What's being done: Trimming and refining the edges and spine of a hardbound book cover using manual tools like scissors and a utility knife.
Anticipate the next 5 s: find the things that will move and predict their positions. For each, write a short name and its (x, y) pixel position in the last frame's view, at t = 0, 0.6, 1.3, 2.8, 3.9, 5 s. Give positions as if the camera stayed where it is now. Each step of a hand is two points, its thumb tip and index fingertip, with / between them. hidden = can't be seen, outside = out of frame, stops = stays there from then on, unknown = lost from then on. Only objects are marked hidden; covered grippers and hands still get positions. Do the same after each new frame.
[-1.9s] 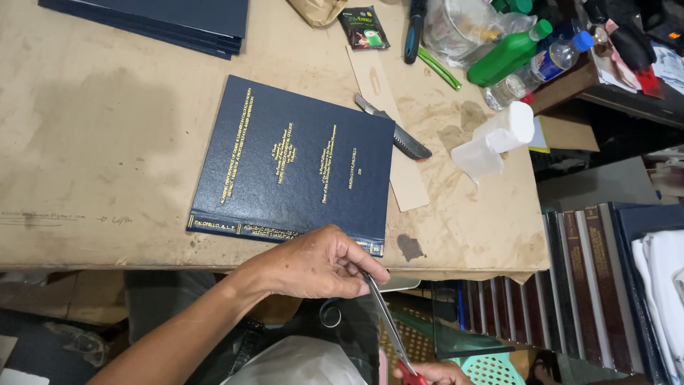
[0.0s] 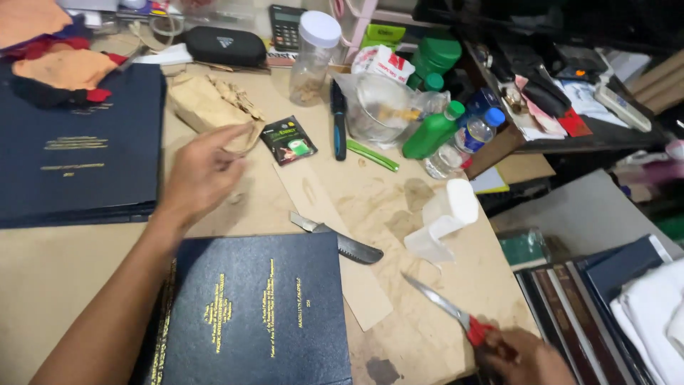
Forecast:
thin navy strip of cover material: (234, 195) (220, 209) (216, 210) (221, 212) (226, 211) (226, 209)
white toilet paper roll: (449, 212) (450, 195) (453, 203) (70, 151) stops
black and blue hairbrush: (339, 118) (339, 118) (339, 118) (322, 89) (303, 101) (303, 101)
green plastic bottle: (432, 133) (432, 133) (432, 133) (432, 133) (432, 133) (460, 135)
clear water bottle with blue cap: (463, 144) (463, 144) (463, 144) (463, 144) (464, 145) (461, 121)
left hand: (241, 163)/(245, 127) (220, 183)/(218, 160) (218, 182)/(215, 158) (222, 185)/(221, 162) (226, 180)/(224, 154) (229, 180)/(226, 161)

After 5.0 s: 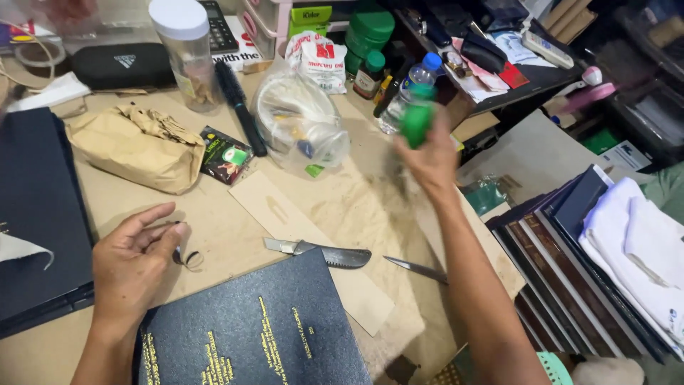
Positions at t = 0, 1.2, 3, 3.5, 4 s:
green plastic bottle: (417, 118) (440, 123) stops
dark grey utility knife: (323, 252) (323, 252) (319, 253) (412, 226) (412, 226)
left hand: (184, 227)/(173, 205) (178, 227)/(167, 199) (308, 268)/(312, 235) outside outside
right hand: (391, 137)/(419, 101) (391, 151)/(398, 149) (351, 284)/(333, 264) unknown

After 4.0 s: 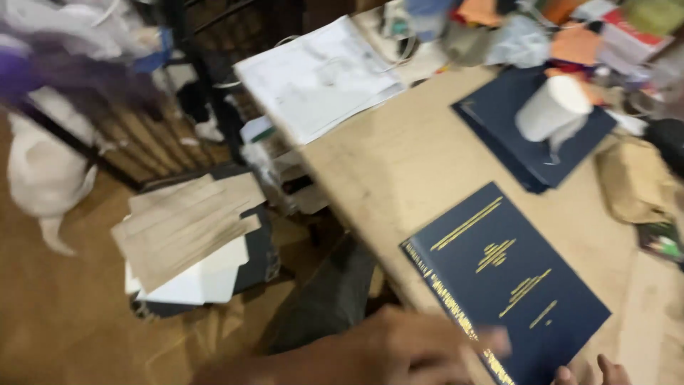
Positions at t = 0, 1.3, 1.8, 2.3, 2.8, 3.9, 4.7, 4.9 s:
navy hardbound book with gold lettering: (504, 283) (504, 283) (504, 283) (477, 253) (424, 202) stops
stained brown cardboard sheet: (182, 235) (176, 212) (120, 235) (276, 278) (514, 343) (567, 361) stops
left hand: (463, 347)/(488, 329) (176, 237)/(185, 250) (117, 245)/(115, 253) unknown

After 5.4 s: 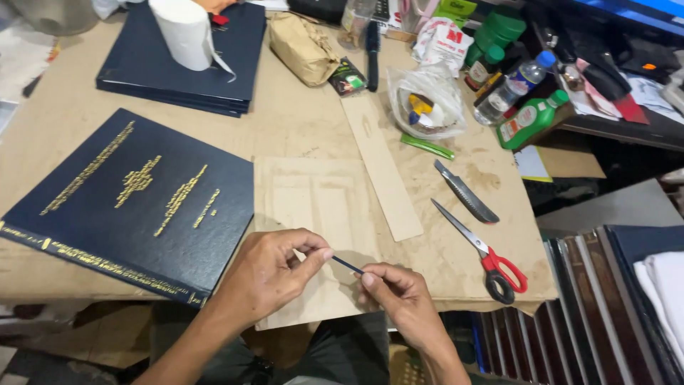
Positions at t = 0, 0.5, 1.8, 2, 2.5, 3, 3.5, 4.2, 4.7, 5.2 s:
thin navy strip of cover material: (347, 264) (358, 266) (360, 262) (361, 262) (370, 259) (361, 294) (360, 297) (336, 222) (336, 223) hidden
left hand: (330, 253)/(329, 261) (329, 254)/(329, 263) (323, 260)/(324, 262) (323, 262)/(323, 259) (323, 248)/(334, 242) (319, 260)/(332, 258) (334, 268)/(344, 256) (336, 194)/(331, 176) (341, 245)/(334, 193) (339, 275)/(334, 191)
right hand: (364, 275)/(354, 282) (385, 278)/(376, 274) (404, 270)/(406, 256) (406, 267)/(410, 250) (404, 294)/(416, 283) (400, 326)/(403, 304) (402, 333)/(402, 306) (352, 268)/(341, 254) (342, 286)/(342, 263) (452, 191)/(453, 183)

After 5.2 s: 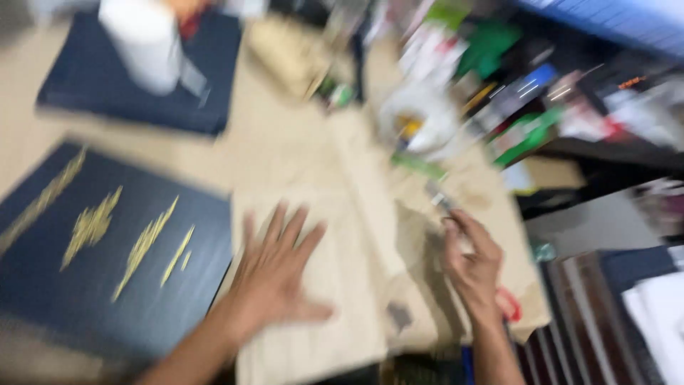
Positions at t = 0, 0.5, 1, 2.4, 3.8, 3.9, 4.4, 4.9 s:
left hand: (329, 314)/(322, 225) (349, 301)/(322, 219) (341, 306)/(322, 221) (333, 319)/(319, 224) (334, 333)/(325, 219) (329, 337)/(325, 219) (338, 302)/(326, 219) (331, 302)/(320, 221)
right hand: (449, 224)/(450, 214) (406, 153)/(424, 129) (436, 152)/(432, 134) (345, 239)/(325, 236) (362, 311)/(336, 303) (361, 320)/(337, 311) (366, 260)/(340, 250) (350, 239)/(329, 236)

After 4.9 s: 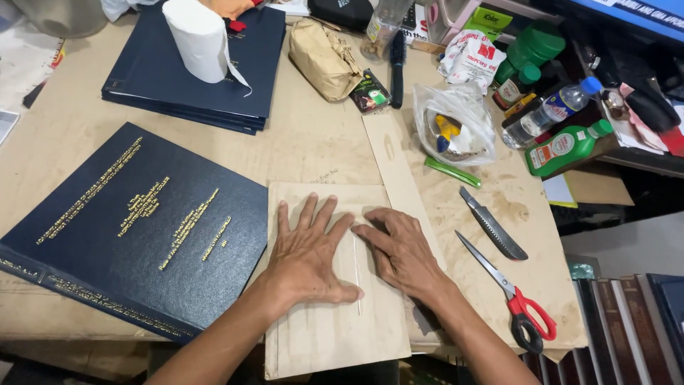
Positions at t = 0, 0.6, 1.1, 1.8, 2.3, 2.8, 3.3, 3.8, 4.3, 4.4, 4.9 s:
left hand: (355, 299)/(348, 219) (359, 299)/(344, 209) (359, 300)/(343, 210) (354, 299)/(340, 213) (357, 300)/(342, 214) (357, 299)/(344, 210) (357, 306)/(345, 210) (343, 275)/(344, 212) (326, 245)/(344, 216) (328, 246)/(344, 216) (335, 247)/(342, 212)
right hand: (377, 239)/(356, 235) (375, 255)/(357, 237) (374, 237)/(361, 215) (379, 246)/(354, 231) (374, 222)/(355, 204) (372, 272)/(355, 248) (372, 288)/(360, 268) (376, 320)/(361, 302) (384, 267)/(357, 251) (380, 266)/(354, 252) (378, 325)/(362, 310)

